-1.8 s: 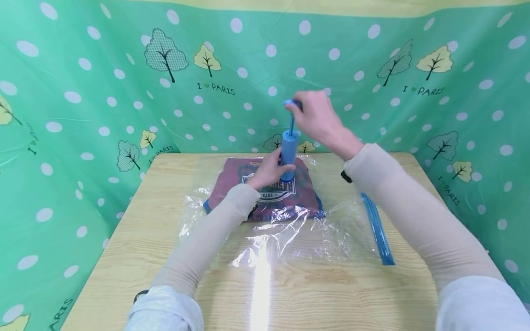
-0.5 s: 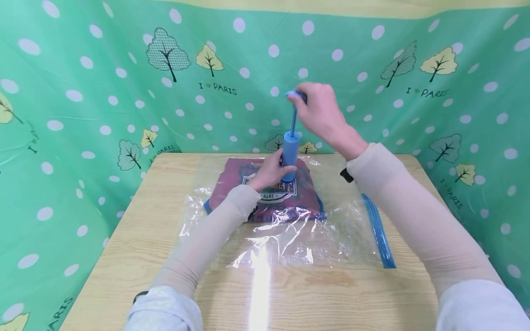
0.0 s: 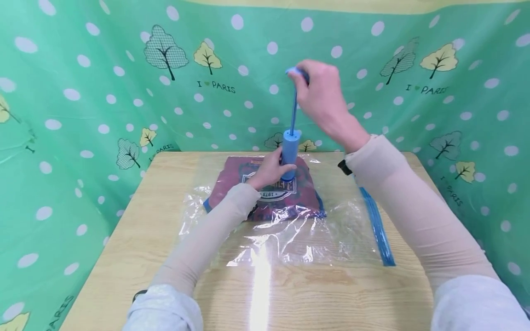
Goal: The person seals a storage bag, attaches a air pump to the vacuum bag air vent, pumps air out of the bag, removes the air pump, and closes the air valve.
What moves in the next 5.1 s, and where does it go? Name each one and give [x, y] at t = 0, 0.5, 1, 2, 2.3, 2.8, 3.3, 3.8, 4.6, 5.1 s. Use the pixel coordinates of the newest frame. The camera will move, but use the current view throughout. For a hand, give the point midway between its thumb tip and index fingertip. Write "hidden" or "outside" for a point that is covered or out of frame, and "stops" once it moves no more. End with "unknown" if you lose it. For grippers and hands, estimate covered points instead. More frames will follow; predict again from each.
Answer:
right hand: [287, 75] [284, 125] [291, 56] [289, 86] [299, 52] [287, 120] [291, 85] [295, 62] [287, 90] [286, 87]

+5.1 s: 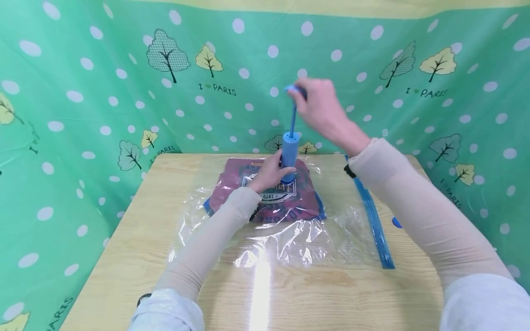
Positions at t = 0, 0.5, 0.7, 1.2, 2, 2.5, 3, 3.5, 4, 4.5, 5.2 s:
right hand: [286, 90] [286, 119] [291, 84] [288, 109] [294, 65] [282, 128] [286, 95] [286, 87] [285, 128] [293, 65] [285, 130]

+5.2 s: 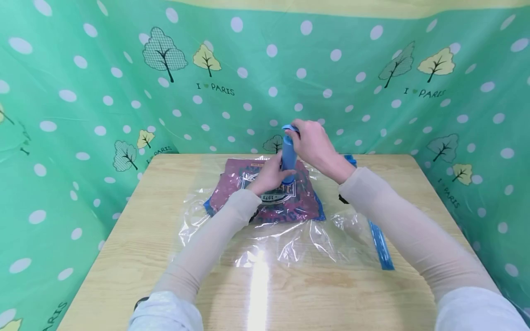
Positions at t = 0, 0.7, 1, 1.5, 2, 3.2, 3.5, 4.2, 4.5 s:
right hand: [285, 130] [290, 104] [296, 69] [294, 68] [286, 128] [284, 128] [285, 132] [287, 145] [287, 145]

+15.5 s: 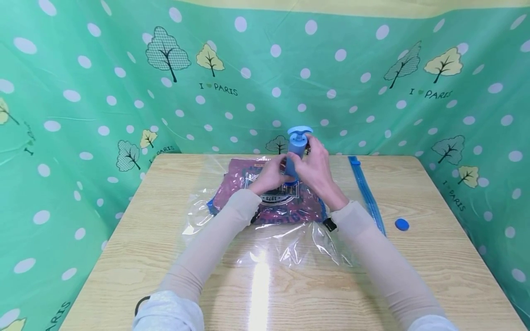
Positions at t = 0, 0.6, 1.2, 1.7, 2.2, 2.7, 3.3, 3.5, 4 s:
blue hand air pump: [295, 155] [299, 156] [299, 158] [305, 160] [311, 161] [315, 163] [323, 162] [326, 163] [338, 163]
left hand: [291, 169] [275, 169] [245, 173] [217, 179] [194, 185] [189, 195] [189, 200] stops
right hand: [291, 145] [295, 146] [297, 148] [303, 151] [309, 152] [315, 153] [323, 153] [327, 154] [338, 154]

